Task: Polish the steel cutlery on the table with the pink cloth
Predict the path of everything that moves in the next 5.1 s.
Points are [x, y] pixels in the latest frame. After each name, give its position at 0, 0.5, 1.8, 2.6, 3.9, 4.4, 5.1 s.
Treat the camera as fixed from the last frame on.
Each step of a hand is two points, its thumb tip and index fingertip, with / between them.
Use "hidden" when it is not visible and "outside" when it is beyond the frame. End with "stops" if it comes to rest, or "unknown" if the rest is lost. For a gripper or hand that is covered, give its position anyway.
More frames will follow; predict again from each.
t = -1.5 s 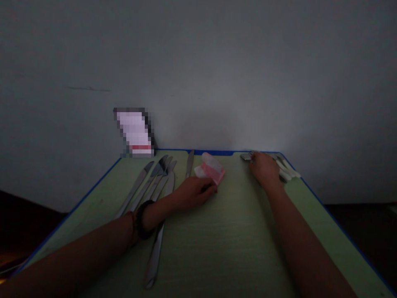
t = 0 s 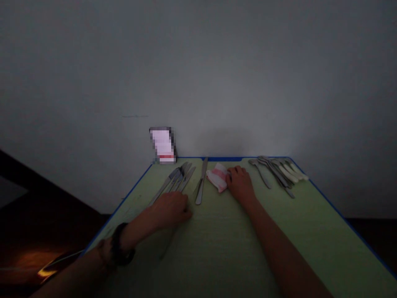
pink and white cloth: [218, 177] [219, 177] [235, 167] [241, 162] [230, 169] [245, 165] [235, 167]
steel table knife: [177, 222] [200, 191] [225, 194] [220, 184] [228, 173] [228, 169] [232, 172]
left hand: [189, 210]/[184, 210] [204, 191]/[205, 191] [226, 198]/[216, 194] [222, 189]/[222, 195] [226, 185]/[226, 193] [217, 178]/[222, 189] [225, 185]/[227, 186]
right hand: [229, 175]/[229, 172] [231, 174]/[230, 172] [234, 172]/[237, 167] [249, 166]/[247, 163] [235, 173]/[234, 171] [247, 167]/[245, 164] [240, 169]/[238, 170]

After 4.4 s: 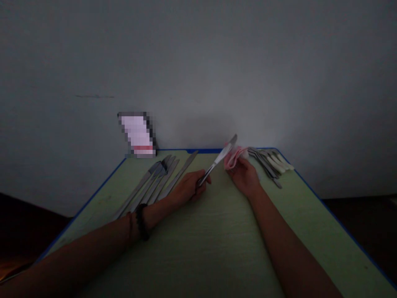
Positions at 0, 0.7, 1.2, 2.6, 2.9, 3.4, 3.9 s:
pink and white cloth: [235, 157] [224, 159] [229, 159] [223, 164] [218, 165] stops
steel table knife: [216, 161] [220, 165] [225, 165] [223, 166] [219, 166] [220, 164] [223, 162]
left hand: [204, 172]/[210, 184] [213, 179]/[215, 180] [215, 186]/[218, 189] [217, 192]/[216, 199] [219, 195]/[214, 203] [217, 190]/[213, 204] [218, 191]/[213, 203]
right hand: [237, 159]/[234, 156] [229, 162]/[227, 162] [233, 156]/[226, 164] [228, 158]/[221, 164] [222, 159]/[220, 172] [214, 170]/[215, 172] [215, 165]/[219, 176]

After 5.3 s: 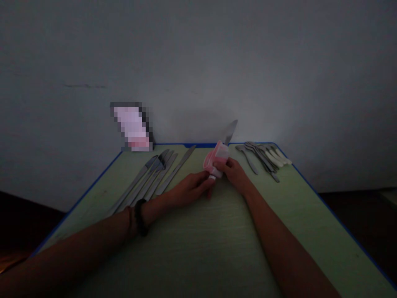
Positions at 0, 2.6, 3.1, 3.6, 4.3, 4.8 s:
pink and white cloth: [216, 159] [220, 158] [234, 153] [232, 154] [233, 154] [223, 158]
steel table knife: [220, 157] [204, 180] [208, 179] [212, 176] stops
left hand: [214, 182]/[211, 194] [212, 175]/[202, 194] [210, 174]/[205, 196] [210, 179]/[214, 192] [210, 176]/[218, 185] [214, 182]/[212, 188]
right hand: [215, 165]/[213, 164] [219, 161]/[216, 167] [233, 152]/[224, 161] [235, 150]/[226, 155] [232, 152]/[228, 155] [223, 158]/[219, 161]

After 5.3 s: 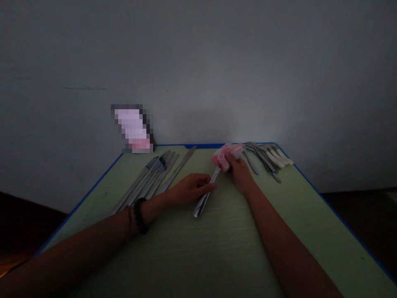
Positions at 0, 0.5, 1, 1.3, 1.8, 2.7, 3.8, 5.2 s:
left hand: [215, 186]/[205, 193] [213, 183]/[207, 190] [214, 186]/[206, 193] [215, 186]/[206, 194] [215, 187]/[206, 195] [215, 188]/[206, 194] [213, 181]/[214, 187] [212, 182]/[207, 193]

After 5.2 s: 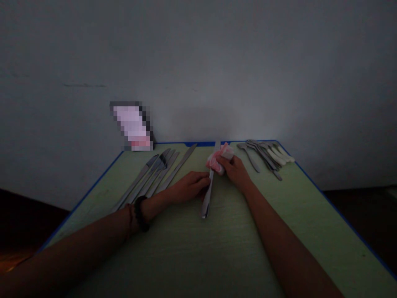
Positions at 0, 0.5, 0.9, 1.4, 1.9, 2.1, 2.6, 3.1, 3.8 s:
pink and white cloth: [219, 159] [230, 153] [221, 158] [236, 152] [230, 154] [233, 154] [218, 157] [217, 154] [221, 150]
steel table knife: [211, 178] [212, 182] [212, 178] [224, 161] [223, 166] [223, 165] [214, 162] [216, 157] [218, 158]
left hand: [212, 180]/[207, 191] [211, 189]/[204, 198] [214, 186]/[206, 194] [213, 179]/[216, 181] [214, 184]/[215, 176] [213, 184]/[214, 174] [212, 179]/[213, 175] [210, 175]/[212, 173] [209, 181]/[212, 177]
right hand: [219, 158]/[218, 160] [232, 149]/[226, 155] [221, 157]/[217, 159] [236, 148]/[230, 149] [231, 151]/[226, 155] [234, 151]/[233, 155] [216, 158]/[214, 160] [217, 153]/[217, 160] [233, 144]/[223, 155]

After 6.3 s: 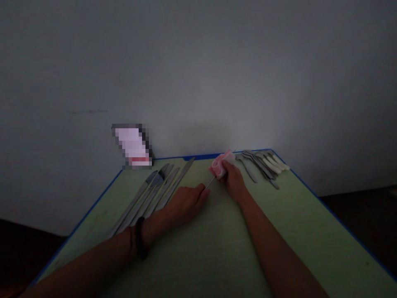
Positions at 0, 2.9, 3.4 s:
left hand: [208, 193]/[203, 197] [204, 203]/[202, 205] [204, 204]/[202, 204]

